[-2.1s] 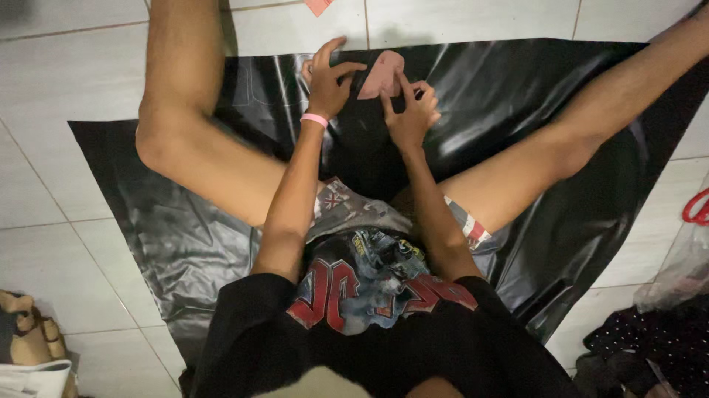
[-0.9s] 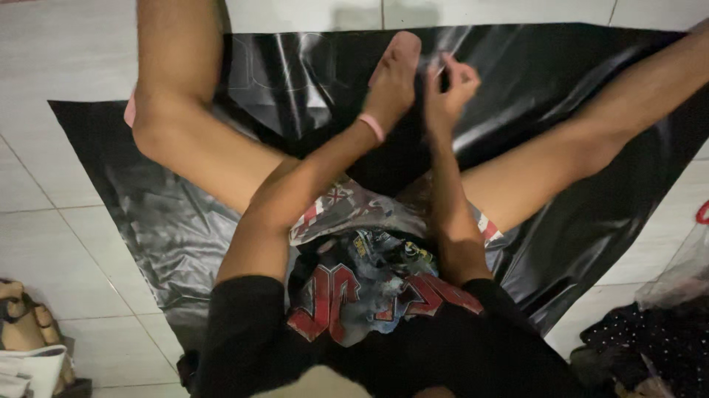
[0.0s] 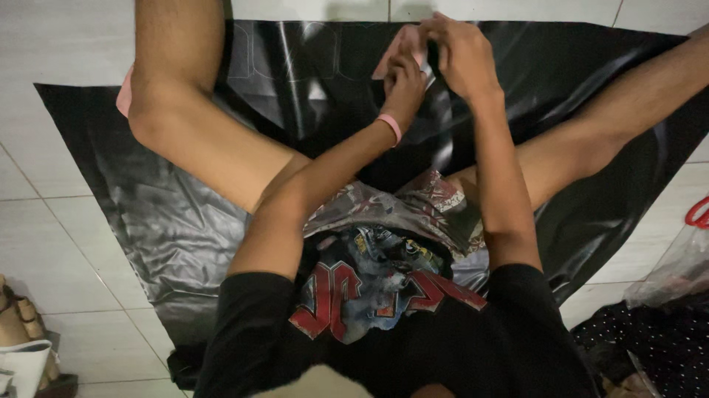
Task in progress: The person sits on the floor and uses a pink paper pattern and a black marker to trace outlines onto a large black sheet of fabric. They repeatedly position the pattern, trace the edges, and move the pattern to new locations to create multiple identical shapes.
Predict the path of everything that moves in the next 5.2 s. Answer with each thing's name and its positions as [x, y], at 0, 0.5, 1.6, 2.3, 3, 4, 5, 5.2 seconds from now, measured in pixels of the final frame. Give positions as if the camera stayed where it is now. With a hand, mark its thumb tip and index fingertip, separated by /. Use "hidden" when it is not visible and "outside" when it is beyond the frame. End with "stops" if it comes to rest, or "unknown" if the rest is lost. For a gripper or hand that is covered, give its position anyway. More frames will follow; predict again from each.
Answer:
pink paper pattern: [401, 52] [407, 53] [449, 57] [452, 48] [453, 48] [449, 45] [460, 39] [460, 41]
thin black marker: [427, 24] [416, 87] [479, 68] hidden hidden [443, 63] [476, 60] [449, 80]
left hand: [388, 74]/[400, 68] [391, 60]/[395, 60] [431, 57]/[423, 51] [412, 60]/[430, 44] [415, 58]/[432, 43] [444, 85]/[464, 65] [455, 49]/[461, 33] [451, 46]/[452, 39]
right hand: [443, 40]/[429, 21] [421, 99]/[413, 89] [463, 80]/[481, 67] [449, 70]/[480, 37] [450, 69]/[482, 36] [448, 59]/[442, 50] [484, 77]/[477, 63] [456, 98]/[447, 83]

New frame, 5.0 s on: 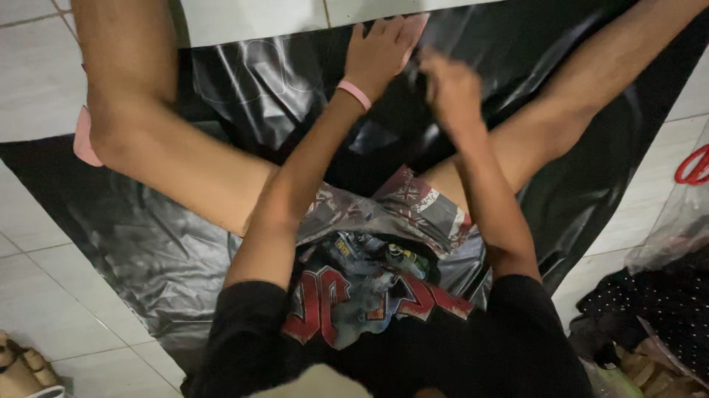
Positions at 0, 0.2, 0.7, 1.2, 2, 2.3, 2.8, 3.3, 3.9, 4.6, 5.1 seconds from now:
pink paper pattern: [405, 36] [406, 39] [398, 44] [435, 58] [443, 44] [442, 46] [440, 47] [442, 45] [431, 41] [436, 42] [445, 43]
thin black marker: [422, 57] [398, 82] [426, 65] [474, 69] hidden hidden hidden hidden [434, 63] [488, 35] [434, 88]
left hand: [402, 48]/[406, 31] [398, 45]/[398, 39] [390, 43]/[393, 24] [439, 84]/[434, 85] [397, 58]/[423, 47] [396, 59]/[424, 46] [395, 63]/[423, 47] [418, 71]/[419, 53] [433, 94]/[445, 73] [437, 66]/[450, 46] [435, 50]/[437, 46]
right hand: [434, 74]/[424, 61] [409, 99]/[396, 86] [441, 72]/[432, 67] [467, 70]/[476, 64] [429, 70]/[467, 38] [428, 71]/[466, 39] [426, 72]/[464, 41] [425, 74]/[463, 43] [445, 69]/[442, 58] [497, 46]/[487, 37] [445, 99]/[437, 88]

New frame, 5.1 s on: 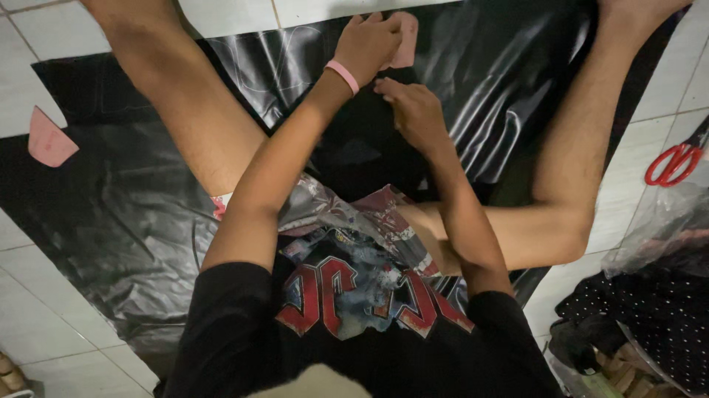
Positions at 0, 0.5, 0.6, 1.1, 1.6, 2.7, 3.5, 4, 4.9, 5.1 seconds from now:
pink paper pattern: [400, 41] [400, 40] [400, 40] [402, 38] [401, 36] [445, 38] [444, 32] [443, 32] [442, 27] [439, 28]
thin black marker: [381, 85] [429, 45] [422, 21] [427, 17] [415, 12] hidden hidden hidden [429, 45] [443, 17]
left hand: [390, 48]/[392, 44] [388, 53]/[397, 44] [389, 53]/[396, 41] [392, 53]/[415, 37] [396, 60]/[411, 50] [404, 47]/[407, 24] [397, 50]/[423, 34] [424, 44]/[424, 18] [436, 73]/[452, 63] [433, 58]/[447, 46]
right hand: [394, 97]/[383, 85] [451, 55]/[436, 44] [442, 39]/[430, 27] [448, 30]/[438, 15] [431, 20]/[420, 13] [439, 64]/[471, 33] [437, 58]/[467, 31] [438, 60]/[468, 32] [440, 40]/[435, 35] [443, 35]/[446, 21]

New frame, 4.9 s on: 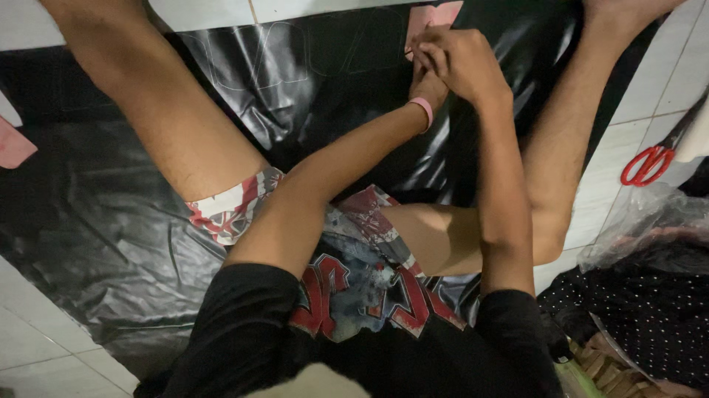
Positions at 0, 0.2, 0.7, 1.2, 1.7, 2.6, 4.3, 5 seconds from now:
pink paper pattern: [429, 25] [425, 27] [430, 28] [438, 30] [434, 35] [475, 47] [463, 38] [469, 28]
thin black marker: [414, 49] [430, 19] [471, 7] [440, 70] [443, 70] hidden [455, 57] [523, 25]
left hand: [421, 73]/[438, 63] [419, 58]/[433, 46] [429, 54]/[432, 33] [428, 37]/[432, 24] [424, 37]/[423, 39] [439, 62]/[439, 53] [445, 76]/[460, 64] [467, 63]/[474, 45]
right hand: [426, 44]/[421, 39] [429, 39]/[432, 24] [490, 9]/[481, 5] [454, 80]/[445, 66] [451, 71]/[443, 64] [464, 69]/[500, 44] [477, 54]/[472, 44] [530, 35]/[525, 23]

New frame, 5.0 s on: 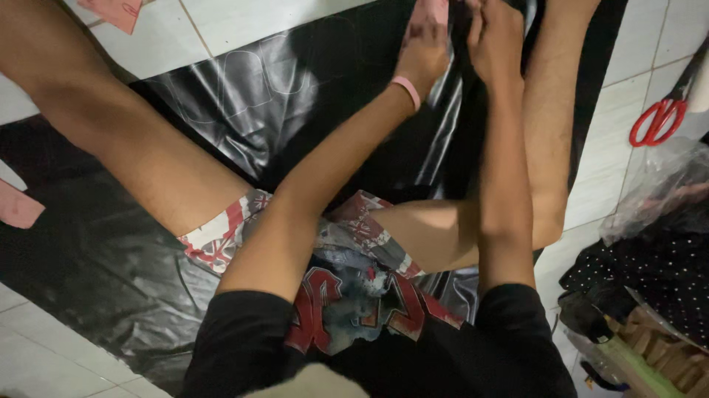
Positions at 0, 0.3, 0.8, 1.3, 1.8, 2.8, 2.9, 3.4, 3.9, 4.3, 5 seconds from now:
pink paper pattern: [428, 15] [434, 26] [431, 27] [403, 24] [384, 31] [451, 37] [468, 27] [474, 16] [480, 10] stops
thin black marker: [471, 6] [457, 53] [433, 57] [484, 41] [516, 83] [529, 72] [514, 60] hidden hidden hidden hidden
left hand: [433, 52]/[437, 31] [423, 35]/[424, 32] [417, 29]/[418, 25] [406, 18]/[403, 12] [372, 40]/[359, 32] [447, 39]/[433, 25] [461, 37]/[447, 19] [435, 39]/[449, 17] [431, 42]/[460, 13] [430, 43]/[460, 14] [449, 38]/[454, 18]
right hand: [480, 13]/[472, 3] [468, 53]/[462, 51] [451, 63]/[442, 57] [511, 46]/[497, 41] [547, 95]/[527, 87] [523, 80]/[537, 60] [500, 71]/[516, 48] [467, 43]/outside stops

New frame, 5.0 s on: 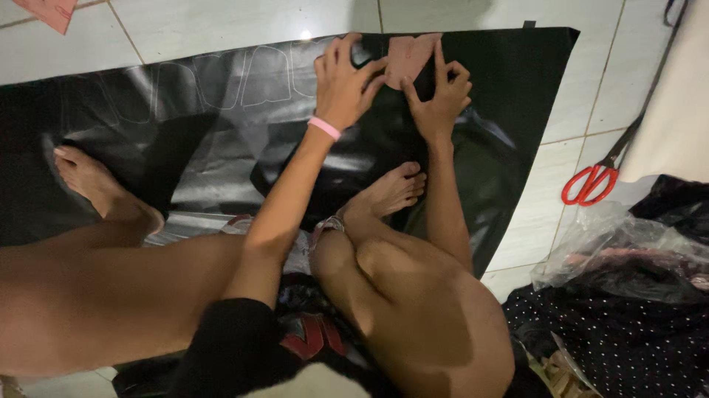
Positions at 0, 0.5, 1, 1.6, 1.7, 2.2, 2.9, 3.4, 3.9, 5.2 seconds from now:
pink paper pattern: [409, 60] [410, 57] [404, 60] [414, 51] [414, 56] [417, 59] [452, 71] [452, 67] [451, 69] [447, 62]
thin black marker: hidden [399, 75] [402, 39] [456, 43] [448, 46] [404, 98] hidden hidden hidden [440, 83]
left hand: [376, 82]/[382, 64] [404, 90]/[419, 71] [400, 86]/[417, 68] [414, 80]/[417, 63] [406, 76]/[416, 57] [406, 64]/[417, 54] [448, 114]/[439, 101] [412, 68]/[436, 54] [418, 71]/[436, 57] [425, 93]/[442, 79]
right hand: [401, 83]/[438, 50] [411, 79]/[407, 68] [404, 52]/[406, 39] [471, 53]/[464, 47] [454, 72]/[448, 63] [416, 105]/[409, 95] [457, 105]/[484, 91] [436, 91]/[477, 66] [434, 91]/[475, 66] [444, 91]/[441, 80]

